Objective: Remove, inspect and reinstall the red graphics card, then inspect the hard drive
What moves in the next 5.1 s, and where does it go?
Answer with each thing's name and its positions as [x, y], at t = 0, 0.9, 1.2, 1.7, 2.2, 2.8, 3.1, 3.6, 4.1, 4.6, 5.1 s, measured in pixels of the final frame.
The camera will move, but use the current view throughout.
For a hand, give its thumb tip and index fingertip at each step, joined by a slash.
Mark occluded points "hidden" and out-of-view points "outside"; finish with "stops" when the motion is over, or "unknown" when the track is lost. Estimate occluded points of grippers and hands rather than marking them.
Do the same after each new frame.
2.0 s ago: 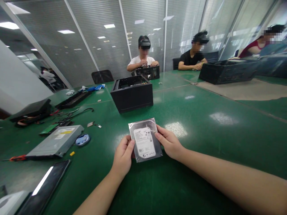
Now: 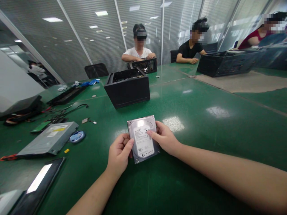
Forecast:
left hand: [133, 140]/[133, 140] [137, 147]/[136, 147] [138, 148]/[136, 148] [136, 148]/[135, 149] [134, 139]/[134, 141] [134, 139]/[134, 141] [134, 140]/[134, 141] [132, 138]/[134, 140] [134, 139]/[135, 137] [134, 139]/[135, 137] [129, 136]/[130, 134]

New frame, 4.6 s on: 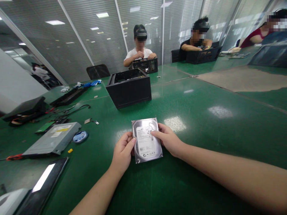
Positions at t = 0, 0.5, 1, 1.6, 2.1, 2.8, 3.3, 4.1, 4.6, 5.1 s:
silver hard drive with white label: [147, 140] [143, 137] [143, 137] [143, 136] [144, 137] [143, 137] [144, 136] [145, 131] [129, 137] [128, 138]
left hand: [136, 139]/[137, 137] [132, 136]/[132, 134] [132, 137]/[133, 134] [131, 135]/[132, 133] [132, 136]/[133, 133] [132, 137]/[134, 133] [132, 137]/[133, 133] [137, 138]/[131, 126] [115, 141]/[140, 134] [109, 140]/[143, 134]
right hand: [151, 133]/[149, 127] [152, 129]/[147, 127] [152, 130]/[146, 126] [153, 128]/[148, 126] [152, 129]/[147, 126] [154, 129]/[147, 124] [154, 129]/[147, 124] [154, 125]/[150, 121] [145, 182]/[128, 157] [144, 170]/[129, 159]

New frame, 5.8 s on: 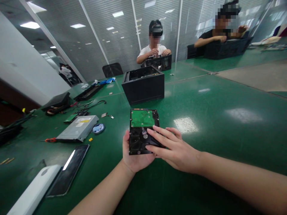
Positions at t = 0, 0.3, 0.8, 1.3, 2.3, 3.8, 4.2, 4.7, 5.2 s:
silver hard drive with white label: [144, 131] [144, 131] [146, 132] [146, 134] [146, 135] [146, 136] [147, 136] [149, 136] [149, 137]
left hand: [129, 131]/[151, 129] [128, 131]/[152, 128] [129, 132]/[155, 129] [129, 133]/[154, 129] [128, 137]/[153, 131] [129, 139]/[151, 132] [130, 139]/[152, 133] [138, 139]/[154, 134] [139, 140]/[154, 135]
right hand: [161, 153]/[149, 149] [162, 153]/[152, 135] [159, 155]/[158, 124] [157, 157]/[157, 123] [158, 156]/[154, 127] [160, 154]/[153, 132] [160, 154]/[152, 132] [161, 151]/[150, 132] [162, 151]/[150, 131]

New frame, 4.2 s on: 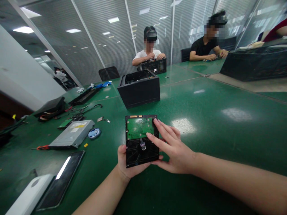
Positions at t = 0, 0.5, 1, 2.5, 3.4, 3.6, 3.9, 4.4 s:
silver hard drive with white label: [142, 140] [144, 140] [145, 141] [157, 137] [154, 137] [153, 136] [153, 136] [158, 136]
left hand: [125, 144]/[148, 137] [133, 144]/[149, 138] [135, 145]/[149, 139] [143, 134]/[139, 126] [142, 134]/[144, 131] [141, 133]/[143, 130] [142, 134]/[142, 131] [151, 147]/[145, 144]
right hand: [157, 159]/[148, 136] [157, 155]/[145, 136] [158, 155]/[145, 136] [165, 126]/[163, 127] [163, 128]/[162, 127] [163, 128]/[162, 127] [163, 128]/[162, 127] [166, 126]/[163, 125]

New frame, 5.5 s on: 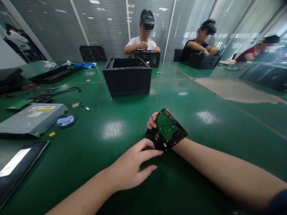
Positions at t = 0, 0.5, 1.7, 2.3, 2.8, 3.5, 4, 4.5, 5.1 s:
silver hard drive with white label: [166, 130] [166, 131] [166, 130] [165, 133] [164, 133] [142, 130] [134, 125] [133, 126] [136, 130]
left hand: [154, 168]/[165, 154] [154, 165]/[164, 153] [153, 164]/[163, 152] [153, 164]/[161, 153] [151, 163]/[161, 150] [142, 136]/[144, 132] [128, 126]/[130, 121] [125, 124]/[128, 120] [120, 121]/[132, 120]
right hand: [163, 111]/[156, 120] [165, 110]/[153, 118] [165, 110]/[154, 119] [165, 111]/[153, 122] [165, 111]/[153, 122] [150, 120]/[147, 119] [142, 132]/[140, 118] [143, 135]/[140, 119] [146, 125]/[144, 129]

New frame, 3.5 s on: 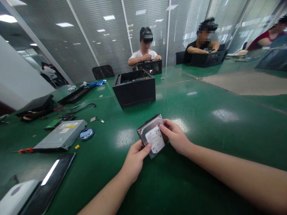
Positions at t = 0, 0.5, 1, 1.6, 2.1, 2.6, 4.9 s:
silver hard drive with white label: [153, 137] [144, 133] [144, 134] [147, 137] [148, 137] [148, 137] [145, 137]
left hand: [153, 144]/[155, 139] [139, 134]/[141, 129] [136, 133]/[139, 129] [132, 130]/[143, 128] [137, 133]/[145, 130] [137, 133]/[144, 131] [135, 131]/[140, 130]
right hand: [159, 127]/[157, 126] [152, 139]/[149, 126] [154, 142]/[149, 127] [156, 132]/[155, 136] [157, 131]/[156, 136] [158, 131]/[156, 134] unknown

